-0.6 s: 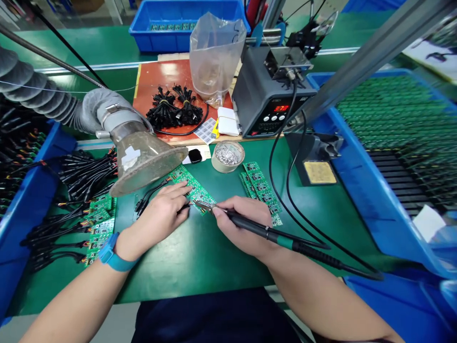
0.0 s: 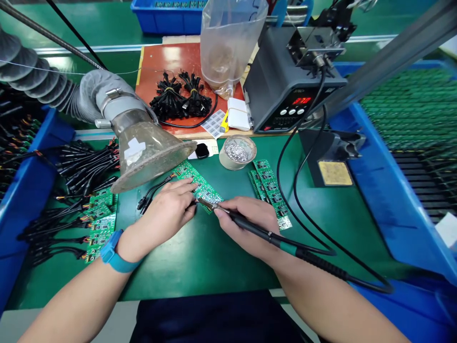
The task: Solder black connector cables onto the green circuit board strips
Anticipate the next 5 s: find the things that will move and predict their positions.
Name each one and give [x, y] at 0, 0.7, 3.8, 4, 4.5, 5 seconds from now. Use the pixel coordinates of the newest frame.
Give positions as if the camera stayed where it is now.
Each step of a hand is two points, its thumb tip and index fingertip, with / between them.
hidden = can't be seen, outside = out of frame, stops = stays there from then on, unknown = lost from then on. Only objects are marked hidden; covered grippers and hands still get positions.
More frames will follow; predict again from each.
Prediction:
black and green soldering iron: [261, 232] [270, 227] hidden hidden hidden [394, 172]
left hand: [195, 205]/[196, 204] [195, 206]/[196, 205] [85, 160]/[89, 157] [106, 154]/[100, 148] outside outside/[181, 290]
right hand: [218, 209]/[218, 213] [229, 203]/[228, 205] unknown

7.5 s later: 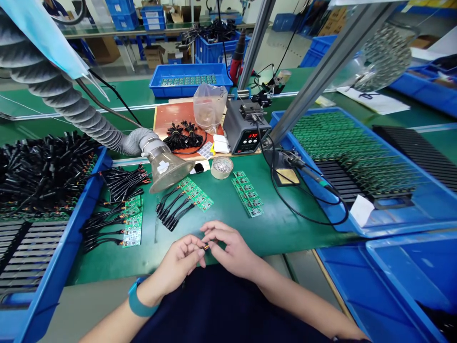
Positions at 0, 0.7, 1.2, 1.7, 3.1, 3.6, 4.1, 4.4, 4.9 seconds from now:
black and green soldering iron: [308, 171] [308, 171] [308, 171] [308, 171] hidden hidden [319, 201] [308, 213] [258, 232]
black connector cable: [199, 248] [196, 244] [192, 242] [189, 222] [192, 222] [194, 218] [186, 216] [192, 215] [194, 218]
left hand: [208, 249]/[204, 250] [206, 245]/[200, 243] [197, 241]/[198, 241] [193, 222]/[194, 222] [197, 228]/[193, 223] [200, 224]/[192, 224] [191, 217]/[193, 219] [194, 218]/[195, 216] [194, 219]/[195, 219]
right hand: [211, 243]/[202, 245] [218, 233]/[205, 228] [209, 234]/[202, 228] [205, 219]/[204, 212] unknown

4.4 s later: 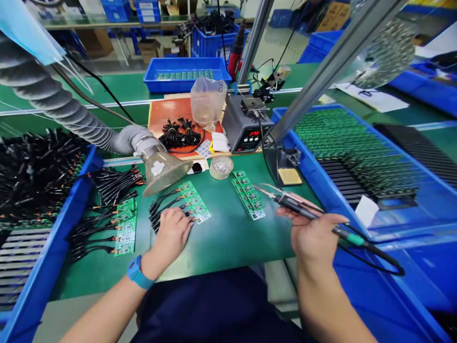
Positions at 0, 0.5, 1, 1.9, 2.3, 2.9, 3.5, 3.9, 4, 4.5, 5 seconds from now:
black and green soldering iron: [314, 216] [255, 234] [239, 240] [234, 243] [234, 246] [234, 245] [236, 245] [233, 246] [232, 246] [231, 248] [235, 250]
right hand: [342, 216]/[285, 199] [233, 226]/[231, 226] [222, 229]/[218, 230] [216, 231]/[214, 231] [216, 233]/[213, 233] [217, 233]/[214, 232] [219, 233]/[217, 232] [216, 234]/[215, 233] [216, 234]/[214, 233] [215, 235]/[214, 233] [219, 236]/[217, 234]

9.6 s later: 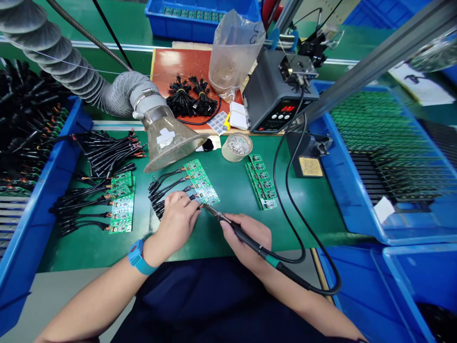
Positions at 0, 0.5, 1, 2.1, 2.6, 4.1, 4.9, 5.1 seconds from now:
black and green soldering iron: [247, 239] [257, 241] [259, 241] [249, 238] [250, 237] [256, 228] [252, 228] [252, 229]
right hand: [224, 222]/[223, 219] [231, 221]/[228, 219] [233, 220]/[231, 218] [225, 220]/[223, 218] [225, 219]/[223, 217] [231, 211]/[227, 212] stops

